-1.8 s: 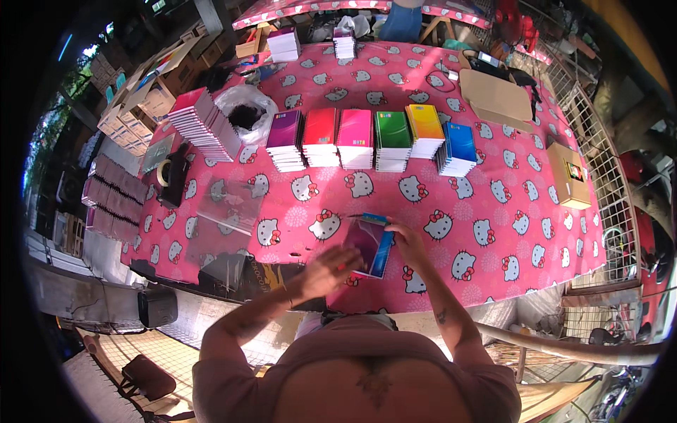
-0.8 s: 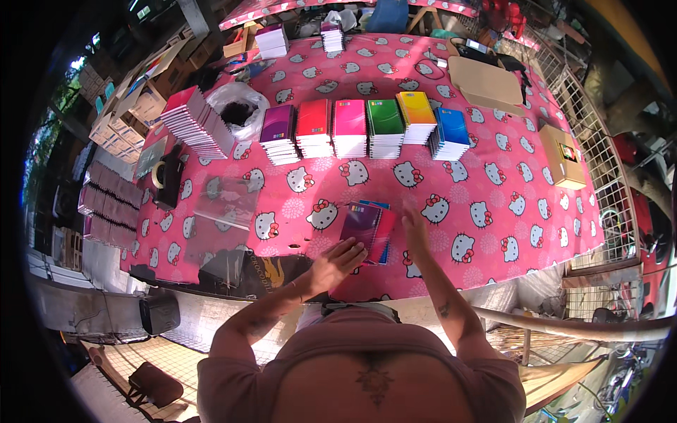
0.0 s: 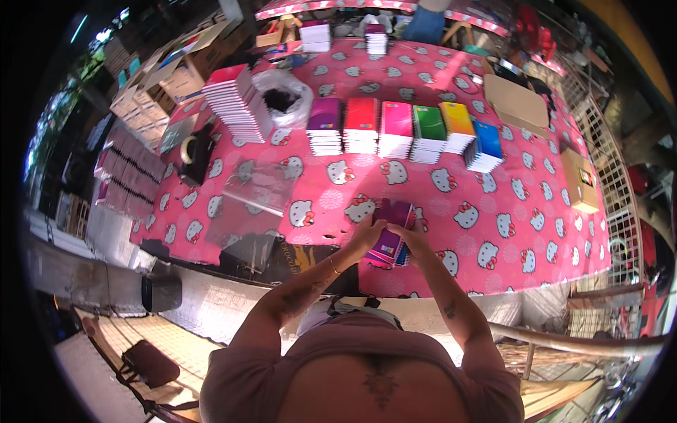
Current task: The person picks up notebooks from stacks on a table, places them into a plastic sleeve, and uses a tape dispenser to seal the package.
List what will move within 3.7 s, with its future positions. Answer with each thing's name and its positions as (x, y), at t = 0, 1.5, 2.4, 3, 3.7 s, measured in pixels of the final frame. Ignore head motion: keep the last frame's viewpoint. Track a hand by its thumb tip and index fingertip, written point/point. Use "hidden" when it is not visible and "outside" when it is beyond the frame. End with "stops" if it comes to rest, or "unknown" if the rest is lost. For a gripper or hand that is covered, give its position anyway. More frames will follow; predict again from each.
bundle of spiral notebooks: (390, 233) (236, 229) (253, 202) stops
left hand: (380, 222)/(376, 214) (242, 246)/(231, 209) (237, 190)/(241, 201) (236, 196)/(241, 205) (233, 251)/(234, 247)
right hand: (393, 222)/(392, 220) (240, 247)/(255, 213) (283, 229)/(283, 187) (275, 206)/(279, 199) (271, 244)/(275, 242)

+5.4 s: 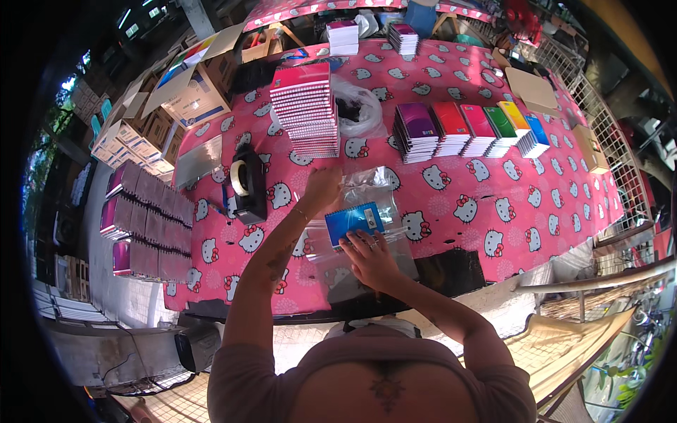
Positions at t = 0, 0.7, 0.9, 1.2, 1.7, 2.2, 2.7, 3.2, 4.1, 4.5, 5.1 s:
left hand: (341, 185)/(340, 179) (340, 204)/(341, 196) (345, 223)/(349, 209) (352, 219)/(352, 213) (352, 229)/(353, 222) (354, 234)/(354, 227) (320, 246)/(312, 231) (244, 207)/(246, 205) (357, 230)/(339, 236) (363, 243)/(360, 226) (284, 227)/(272, 209)
right hand: (356, 265)/(345, 241) (355, 263)/(343, 239) (354, 263)/(344, 241) (352, 263)/(343, 244) (352, 256)/(349, 242) (365, 238)/(352, 217) (370, 247)/(364, 228) (377, 244)/(374, 226) (364, 248)/(364, 226) (349, 190)/(353, 195) (360, 233)/(352, 190)

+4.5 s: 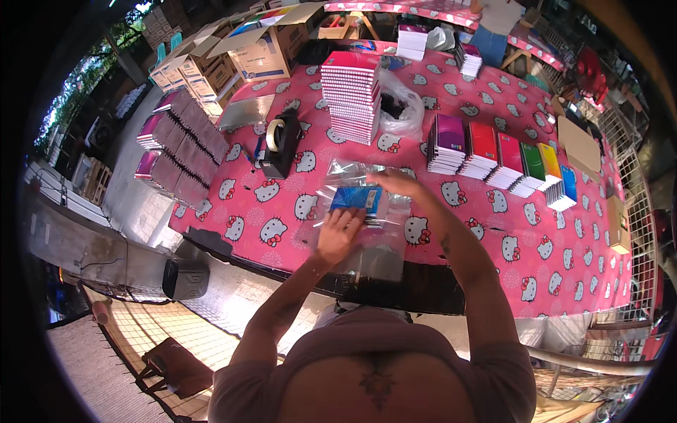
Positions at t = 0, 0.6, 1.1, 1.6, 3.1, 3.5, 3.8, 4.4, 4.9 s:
bundle of spiral notebooks: (355, 202) (348, 205) (336, 206) (327, 207) (348, 212) (350, 205) (345, 206) (355, 209) (349, 209)
clear plastic sleeve: (357, 201) (348, 201) (333, 197) (326, 197) (348, 207) (350, 198) (346, 198) (355, 202) (350, 204)
left hand: (360, 228)/(363, 210) (297, 190)/(292, 170) (266, 174)/(268, 175) (325, 193)/(333, 183) (339, 216)/(344, 199) (344, 195)/(342, 178) (262, 160)/(255, 157) (288, 157)/(286, 157) (348, 190)/(348, 189)
right hand: (365, 176)/(370, 183) (358, 214)/(363, 172) (333, 206)/(332, 190) (324, 211)/(329, 192) (356, 211)/(355, 204) (356, 196)/(361, 174) (351, 200)/(357, 178) (363, 200)/(371, 181) (353, 198)/(363, 176)

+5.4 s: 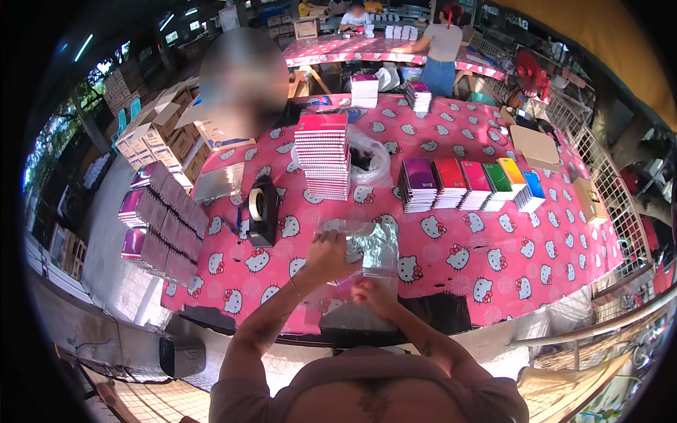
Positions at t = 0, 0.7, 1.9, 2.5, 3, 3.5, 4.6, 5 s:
bundle of spiral notebooks: (346, 266) (359, 275) (352, 271) (354, 276) stops
left hand: (358, 263)/(344, 236) (273, 230)/(274, 227) (324, 265)/(329, 260) (349, 264)/(357, 260) (357, 262)/(363, 239) (343, 277)/(347, 255) (345, 272)/(344, 258) (332, 251)/(322, 233)
right hand: (352, 287)/(351, 284) (365, 277)/(370, 249) (359, 254)/(363, 241) (363, 297)/(354, 279) (362, 297)/(350, 279) (359, 274)/(354, 254) (354, 278)/(356, 260) (359, 270)/(364, 256)

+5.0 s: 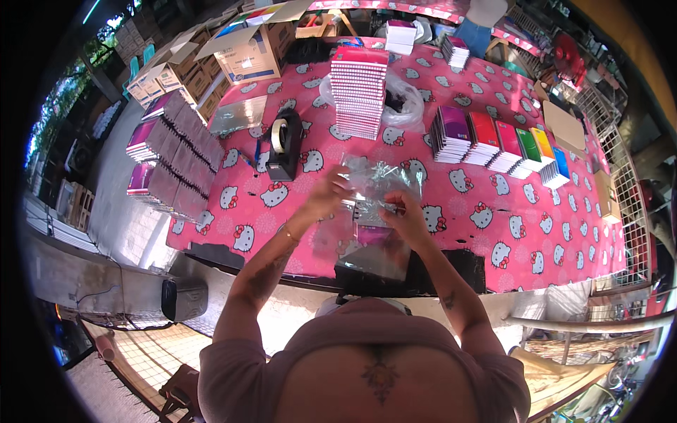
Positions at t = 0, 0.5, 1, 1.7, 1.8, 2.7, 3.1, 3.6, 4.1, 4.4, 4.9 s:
bundle of spiral notebooks: (372, 222) (372, 223) (374, 223) (374, 215) (360, 216) (107, 172) hidden hidden hidden hidden hidden
clear plastic sleeve: (372, 215) (371, 216) (374, 217) (374, 213) (360, 216) (107, 172) hidden hidden hidden hidden hidden
blue spiral notebook: (562, 163) (562, 163) (562, 163) (562, 163) (562, 163) (562, 163) (567, 161) (551, 205) (527, 226) hidden hidden
green spiral notebook: (528, 145) (528, 145) (528, 145) (528, 145) (528, 145) (528, 145) (528, 145) (550, 144) (540, 221) (540, 221) hidden
yellow spiral notebook: (544, 144) (544, 144) (544, 144) (544, 144) (544, 144) (544, 144) (544, 144) (544, 144) (546, 142) (525, 227) (523, 229)
red spiral notebook: (483, 130) (483, 130) (483, 130) (483, 130) (483, 130) (483, 130) (483, 130) (483, 130) (485, 125) (505, 156) (509, 227)
left hand: (353, 190)/(343, 171) (268, 173)/(273, 173) (377, 211)/(370, 198) (379, 230)/(367, 182) (360, 240)/(342, 206) (101, 200)/(93, 209) (476, 175)/(478, 159) (536, 166)/(543, 159) (501, 157)/(504, 142) (500, 182)/(508, 172) (511, 153)/(514, 141)
right hand: (380, 213)/(386, 199) (380, 208)/(384, 197) (378, 207)/(385, 195) (392, 225)/(394, 205) (378, 226)/(382, 202) (433, 229)/(437, 217) (537, 182)/(548, 167) (539, 223)/(541, 213) (544, 161)/(546, 148) (523, 235)/(523, 224) (533, 176)/(534, 167)

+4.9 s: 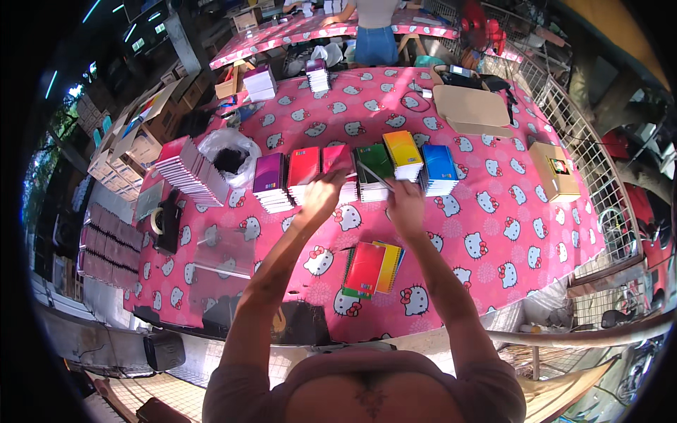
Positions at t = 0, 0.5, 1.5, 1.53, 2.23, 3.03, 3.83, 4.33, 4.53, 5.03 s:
bundle of spiral notebooks: (372, 269) (372, 269) (372, 269) (372, 269) (371, 275) (280, 301) (286, 304) (288, 306) (256, 302) (237, 260)
pink spiral notebook: (337, 162) (361, 278) hidden hidden hidden hidden hidden hidden hidden hidden
left hand: (342, 182)/(345, 166) (375, 209)/(366, 202) (336, 197)/(335, 182) (321, 187)/(322, 169) (355, 271)/(346, 255) (289, 317)/(275, 287) (283, 326)/(281, 284) (295, 330)/(285, 293) (260, 311)/(243, 284) (222, 246)/(224, 256)
right hand: (398, 197)/(396, 185) (431, 196)/(432, 177) (425, 171)/(424, 155) (428, 171)/(428, 157) (393, 262)/(397, 257) (283, 327)/(302, 278) (277, 320)/(292, 291) (283, 317)/(296, 290) (263, 312)/(267, 280) (262, 292)/(266, 250)

